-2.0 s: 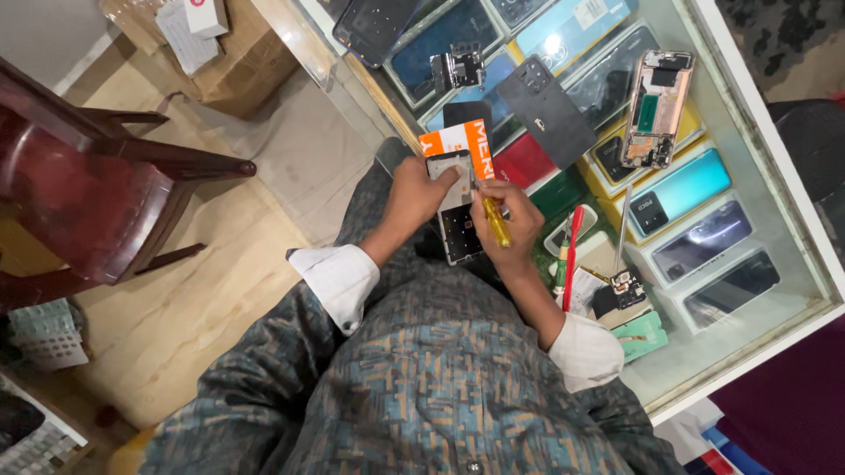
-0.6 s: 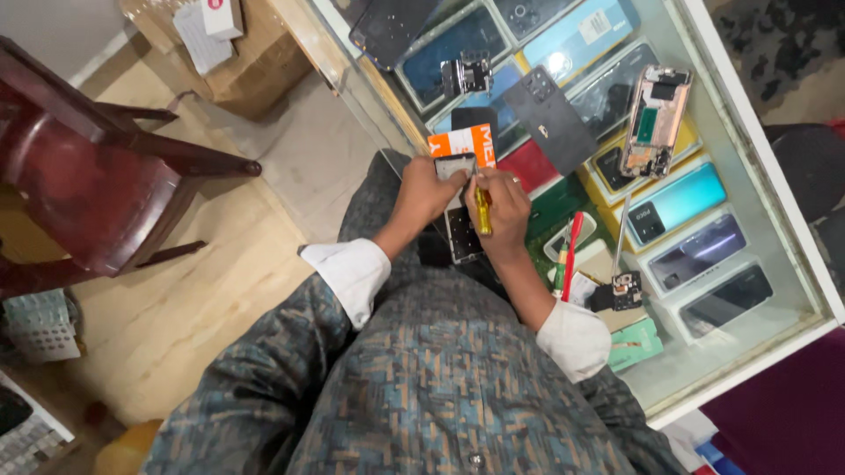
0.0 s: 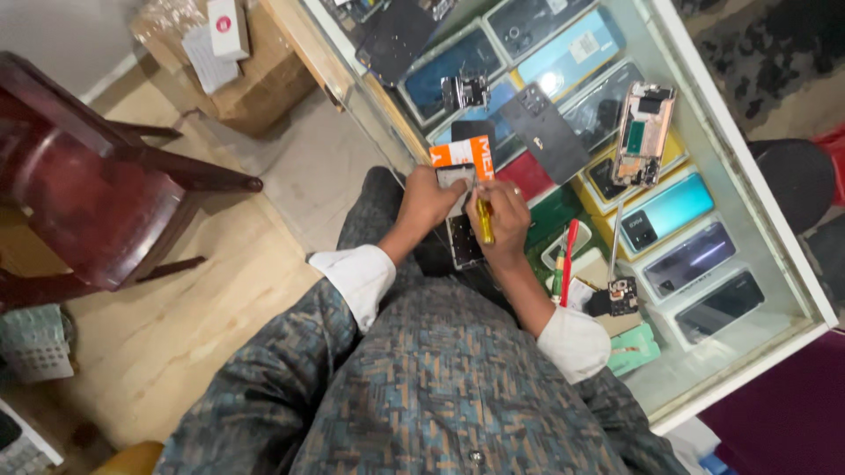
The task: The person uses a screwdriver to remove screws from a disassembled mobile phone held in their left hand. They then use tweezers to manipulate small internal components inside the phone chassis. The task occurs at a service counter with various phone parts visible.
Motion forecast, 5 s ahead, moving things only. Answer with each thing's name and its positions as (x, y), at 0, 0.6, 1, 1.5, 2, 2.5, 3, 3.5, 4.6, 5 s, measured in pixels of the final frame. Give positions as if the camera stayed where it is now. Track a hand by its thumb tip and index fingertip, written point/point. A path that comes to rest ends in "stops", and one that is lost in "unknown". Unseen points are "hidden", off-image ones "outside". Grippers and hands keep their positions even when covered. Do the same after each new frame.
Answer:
disassembled phone chassis: (462, 218) (480, 227) (485, 216) (478, 229) (462, 229) (472, 233) (458, 240) (437, 307) outside outside
yellow-handled screwdriver: (485, 218) (507, 224) (508, 208) (502, 224) (482, 221) (492, 227) (478, 237) (566, 313) (164, 450) (80, 458)
left hand: (464, 179)/(457, 175) (483, 187)/(473, 183) (489, 179)/(480, 173) (480, 191)/(474, 182) (463, 191)/(460, 186) (475, 198)/(465, 199) (460, 204)/(444, 210) (436, 263)/(443, 258) outside outside
right hand: (473, 191)/(483, 191) (494, 194)/(506, 194) (501, 183)/(512, 183) (491, 197)/(501, 200) (469, 199)/(479, 199) (484, 206)/(494, 209) (465, 215)/(476, 219) (552, 274)/(526, 266) (73, 451)/(96, 442) outside/(15, 446)

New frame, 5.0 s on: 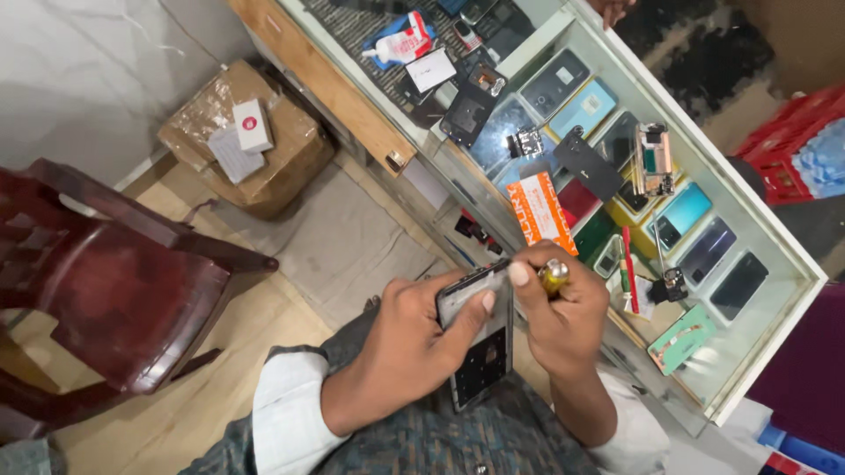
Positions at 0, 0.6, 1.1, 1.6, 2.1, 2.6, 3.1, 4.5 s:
disassembled phone chassis: (481, 338) (490, 336) (603, 287) (639, 268) (657, 267) (614, 271) (595, 274) (596, 299)
yellow-handled screwdriver: (551, 274) (592, 263) (664, 226) (691, 228) (684, 230) (676, 232) (669, 234) (629, 264)
left hand: (491, 297)/(483, 302) (502, 285)/(500, 290) (600, 239)/(599, 238) (632, 225)/(625, 222) (654, 223)/(657, 209) (609, 234)/(613, 208) (591, 223)/(605, 212) (584, 254)/(604, 248)
right hand: (515, 266)/(518, 266) (579, 260)/(585, 258) (666, 235)/(686, 220) (714, 229)/(726, 218) (665, 221)/(681, 202) (735, 176)/(727, 166) (655, 238)/(649, 248) (615, 259)/(613, 266)

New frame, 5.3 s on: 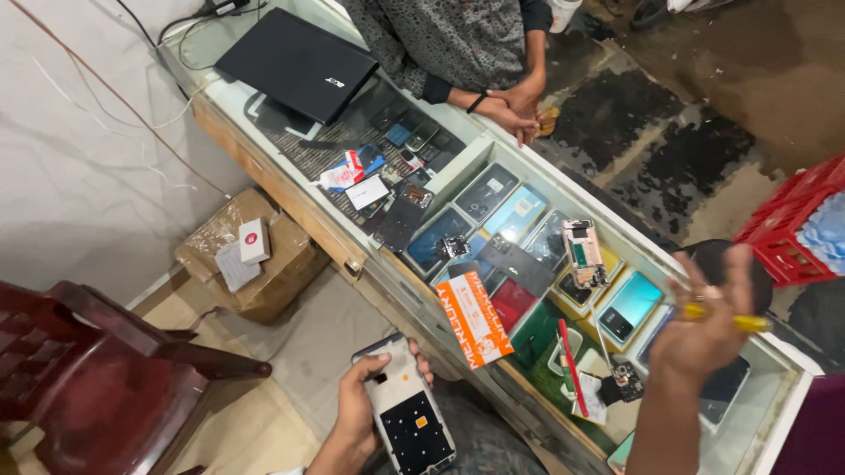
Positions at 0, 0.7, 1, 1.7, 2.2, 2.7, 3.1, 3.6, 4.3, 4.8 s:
disassembled phone chassis: (404, 406) (444, 418) (459, 392) (481, 365) (471, 370) stops
yellow-handled screwdriver: (713, 317) (581, 342) (624, 331) (527, 341) (522, 350) (515, 346) (514, 350) (515, 345) (518, 339) (517, 331)
left hand: (383, 357)/(412, 350) (420, 363)/(451, 358) (437, 347)/(466, 341) (476, 330)/(484, 332) (474, 335)/(475, 345) stops
right hand: (709, 292)/(741, 253) (587, 322)/(585, 292) (636, 314)/(595, 305) (506, 330)/(504, 325) (503, 337)/(507, 332) (494, 331)/(506, 330) (493, 329)/(506, 332) (491, 325)/(502, 328) (495, 322)/(501, 324) (487, 320)/(498, 322)

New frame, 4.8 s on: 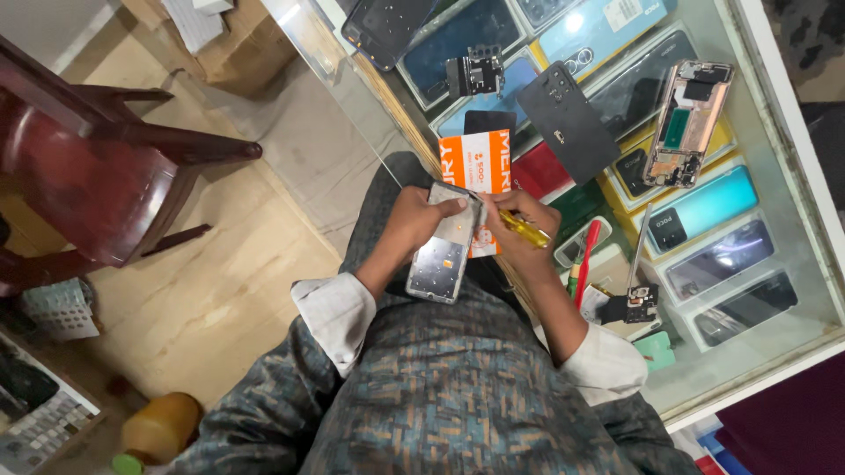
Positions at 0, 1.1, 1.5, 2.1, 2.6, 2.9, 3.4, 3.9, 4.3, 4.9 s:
disassembled phone chassis: (444, 243) (441, 244) (443, 241) (443, 236) (427, 227) (391, 256) (319, 342) (291, 342) (302, 316) (280, 335)
yellow-handled screwdriver: (518, 226) (498, 217) (499, 215) (487, 202) (468, 199) (457, 215) (368, 348) (546, 398) (364, 268) (391, 293)
left hand: (461, 203)/(460, 210) (461, 203)/(459, 212) (459, 203)/(456, 208) (454, 195)/(457, 200) (442, 194)/(448, 192) (415, 212)/(425, 210) (332, 288)/(335, 293) (319, 302)/(324, 305) (344, 305)/(344, 298) (299, 256)/(328, 321)
right hand: (482, 201)/(497, 207) (469, 197)/(484, 202) (463, 194)/(477, 204) (453, 190)/(467, 196) (430, 185)/(446, 196) (409, 190)/(429, 203) (290, 322)/(314, 333) (479, 334)/(469, 301) (334, 283)/(338, 259) (355, 296)/(361, 298)

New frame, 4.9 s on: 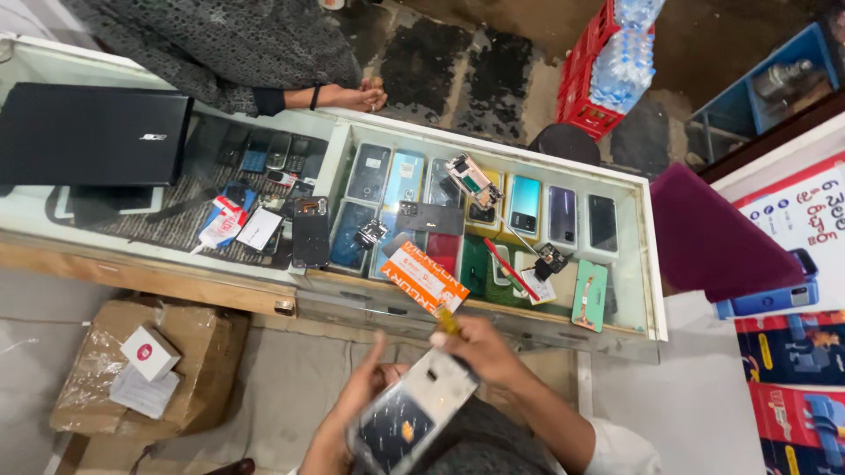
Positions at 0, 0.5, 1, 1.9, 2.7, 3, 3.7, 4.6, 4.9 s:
disassembled phone chassis: (412, 412) (405, 310) (463, 250) (437, 285) (422, 298) (412, 289) (411, 290) (404, 287) (411, 280)
yellow-handled screwdriver: (446, 319) (464, 308) (511, 251) (559, 274) (467, 283) (510, 275) (473, 315) (558, 256) (446, 263)
left hand: (384, 335)/(430, 371) (430, 326)/(411, 309) (485, 255)/(468, 248) (447, 289)/(441, 282) (434, 301)/(428, 300) (423, 290)/(419, 291) (419, 292)/(412, 298) (409, 292)/(399, 296) (420, 280)/(408, 284)
right hand: (431, 340)/(435, 345) (456, 323)/(452, 304) (509, 250)/(510, 246) (550, 250)/(518, 263) (444, 275)/(447, 271) (481, 263)/(470, 267) (453, 306)/(455, 301) (548, 259)/(552, 268) (453, 271)/(456, 251)

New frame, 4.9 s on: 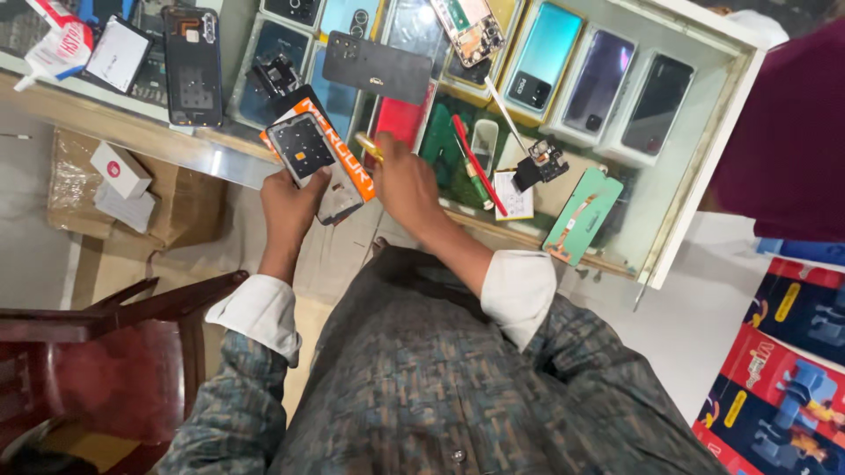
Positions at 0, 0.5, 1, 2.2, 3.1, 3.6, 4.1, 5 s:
disassembled phone chassis: (316, 166) (316, 155) stops
yellow-handled screwdriver: (371, 148) (354, 138) stops
purple smartphone: (598, 83) (598, 83) (598, 83) (598, 83) (598, 83) (575, 65) (577, 102) (430, 312)
wooden display case flap: (442, 218) (442, 218) (401, 243) (414, 227) (414, 224) (414, 221) (405, 223) (410, 228)
left hand: (325, 169)/(317, 169) (320, 166)/(293, 190) (241, 198)/(300, 212) (308, 197)/(326, 189) (310, 191)/(327, 188) (310, 186)/(328, 184) (311, 186)/(331, 185) (299, 206)/(316, 203)
right hand: (373, 164)/(380, 135) (450, 256)/(436, 231) (442, 243)/(427, 222) (551, 126)/(592, 117) (541, 111)/(583, 110) (552, 98)/(588, 104) (582, 140)/(611, 131) (454, 351)/(459, 311)

